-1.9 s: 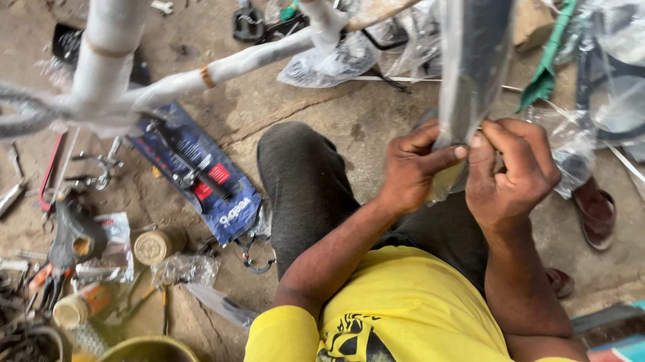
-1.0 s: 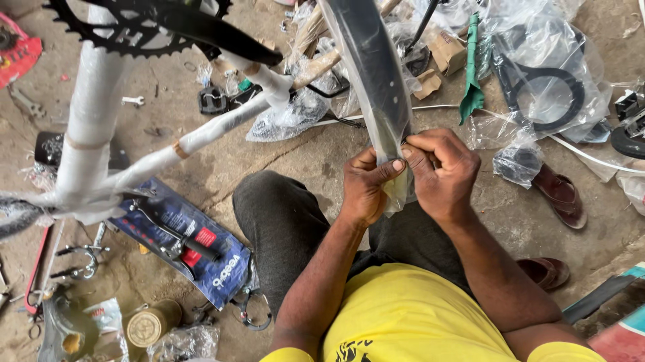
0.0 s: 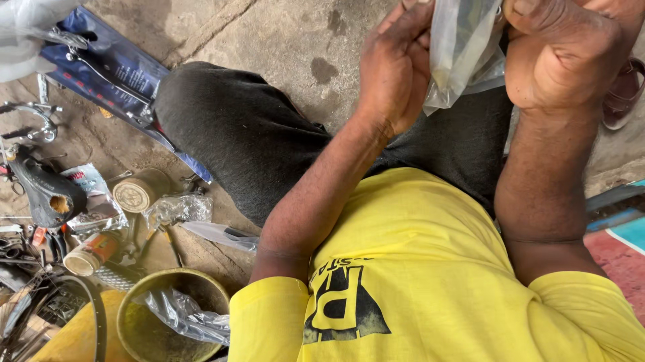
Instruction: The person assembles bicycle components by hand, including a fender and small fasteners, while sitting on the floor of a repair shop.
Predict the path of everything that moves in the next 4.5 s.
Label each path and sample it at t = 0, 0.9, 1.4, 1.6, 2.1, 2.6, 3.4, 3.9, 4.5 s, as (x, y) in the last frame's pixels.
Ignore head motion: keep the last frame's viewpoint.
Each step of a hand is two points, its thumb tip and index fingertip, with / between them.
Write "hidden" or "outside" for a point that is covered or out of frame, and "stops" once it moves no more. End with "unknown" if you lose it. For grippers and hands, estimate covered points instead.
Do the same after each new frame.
black fender in clear plastic sleeve: (464, 40) (523, 23) (612, 11) (642, 14) (616, 26) (589, 28) (540, 10) outside outside
small metal fender clip: hidden hidden hidden hidden hidden (486, 41) (412, 14) hidden hidden
left hand: (415, 10)/(443, 6) (466, 57)/(491, 51) (530, 98)/(534, 55) (544, 107)/(559, 47) (521, 111)/(528, 68) (464, 103)/(489, 63) (412, 29)/outside outside outside
right hand: (521, 0)/(533, 38) outside outside outside outside outside (585, 13)/outside (575, 15)/outside (549, 23)/outside

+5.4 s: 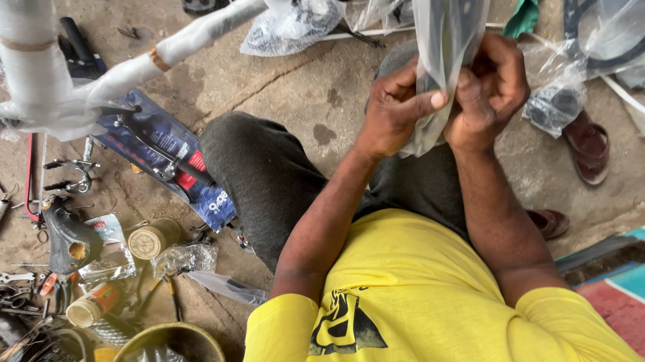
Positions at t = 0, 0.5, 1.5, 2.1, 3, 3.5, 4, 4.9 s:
left hand: (438, 100)/(446, 69) (448, 104)/(452, 68) (440, 89)/(441, 77) (441, 87)/(446, 79) (452, 86)/(457, 72) (449, 87)/(451, 76) stops
right hand: (460, 73)/(471, 43) (465, 71)/(475, 64) (450, 60)/(468, 60) (452, 58)/(468, 64) (462, 62)/(468, 60) (463, 60)/(469, 56) (468, 57)/(481, 51) (471, 48)/(478, 59)

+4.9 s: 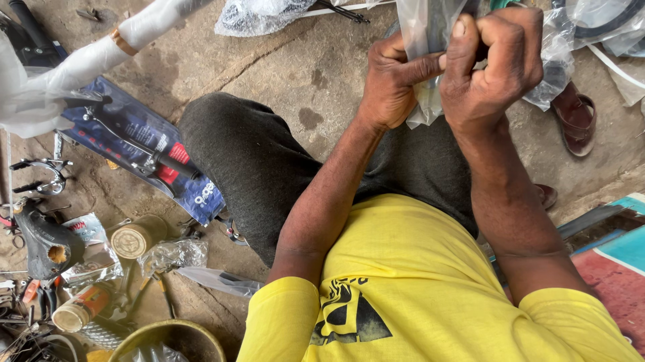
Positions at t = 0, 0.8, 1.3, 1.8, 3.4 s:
left hand: (441, 60)/(447, 52) (444, 61)/(450, 49) (449, 65)/(451, 50) (450, 63)/(453, 48) (454, 59)/(457, 51)
right hand: (465, 17)/(473, 29) (468, 37)/(479, 15) (459, 32)/(475, 29) (464, 25)/(483, 27) (476, 14)/(491, 31)

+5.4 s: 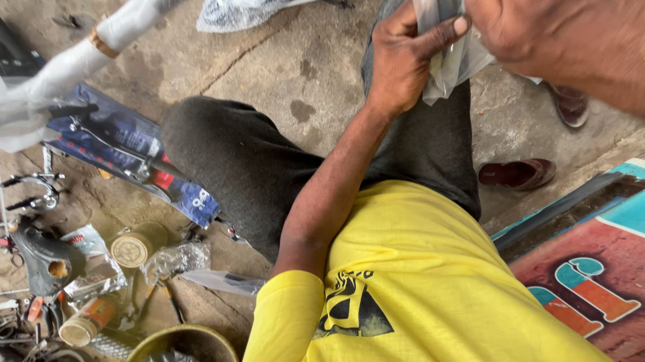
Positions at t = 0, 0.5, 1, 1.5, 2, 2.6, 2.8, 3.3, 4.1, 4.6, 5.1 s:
black fender in clear plastic sleeve: (448, 42) (405, 57) (354, 73) outside outside outside outside outside outside outside outside
right hand: (483, 16)/(510, 19) (439, 111)/(437, 105) (364, 148)/(354, 141) (317, 104)/(311, 93) (317, 1)/outside (325, 10)/(325, 7) (344, 23)/(339, 21) outside (305, 1)/outside outside (351, 11)/(367, 10)

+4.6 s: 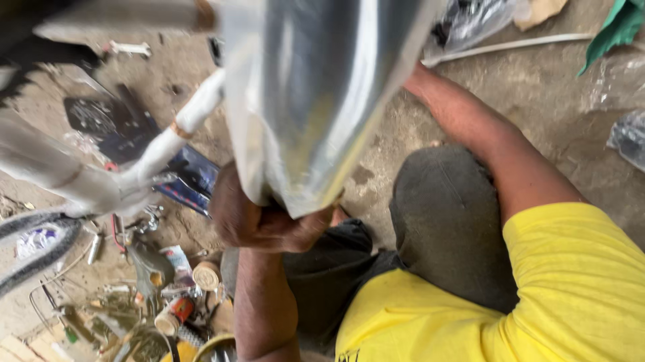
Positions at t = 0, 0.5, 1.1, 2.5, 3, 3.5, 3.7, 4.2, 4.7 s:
black fender in clear plastic sleeve: (317, 90) (286, 135) (249, 158) (429, 277) (471, 337) (480, 271) (484, 252) (598, 185) (612, 165)
small metal fender clip: hidden hidden hidden hidden hidden (452, 296) (464, 279) hidden hidden
black wire fender stay: hidden (397, 69) (431, 140) (476, 317) (466, 303) (457, 291) (473, 305) (472, 313) (458, 335)
bundle of black wire stays: (376, 77) (388, 98) (455, 282) stops
left hand: (327, 185)/(284, 166) (320, 202)/(257, 176) (324, 216)/(274, 206) (397, 334)/(392, 265) outside/(451, 286) (433, 327)/(452, 238) (440, 309)/(456, 231) (447, 258)/(496, 214) (441, 261)/(469, 199)
right hand: (365, 59)/(368, 44) (426, 83)/(446, 82) (460, 141)/(465, 133) outside/(454, 353) (455, 330)/(474, 334) (501, 313)/(489, 294) (520, 326)/(492, 308) (524, 268)/(494, 269) (479, 280)/(471, 275)

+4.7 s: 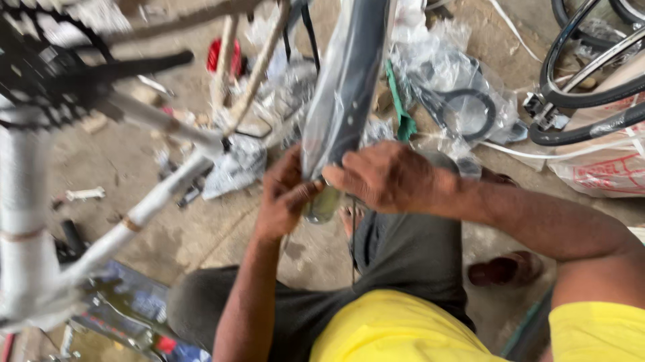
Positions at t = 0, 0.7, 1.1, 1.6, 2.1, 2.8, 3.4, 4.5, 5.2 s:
black fender in clear plastic sleeve: (348, 90) (346, 136) (323, 137) (314, 120) (313, 118) (308, 131) (315, 133) (329, 149) (327, 151)
small metal fender clip: hidden hidden (326, 160) (320, 155) (313, 157) (304, 159) (315, 165) (338, 152) (329, 142)
black wire fender stay: (353, 226) (335, 181) (340, 171) (337, 169) (345, 184) (332, 167) (337, 169) (356, 169) (353, 154)
left hand: (322, 181)/(319, 140) (332, 189)/(320, 154) (317, 179)/(303, 156) (314, 179)/(297, 145) (314, 173)/(296, 148) (304, 169)/(294, 149) (308, 172)/(299, 147) (334, 169)/(330, 154) (319, 170)/(320, 153)
right hand: (344, 180)/(328, 165) (351, 171)/(333, 168) (350, 174)/(351, 162) (348, 171)/(351, 170) (334, 147)/(305, 144) (337, 140)/(302, 145) (333, 158)/(318, 153) (355, 137)/(358, 143) (358, 163)/(359, 176)

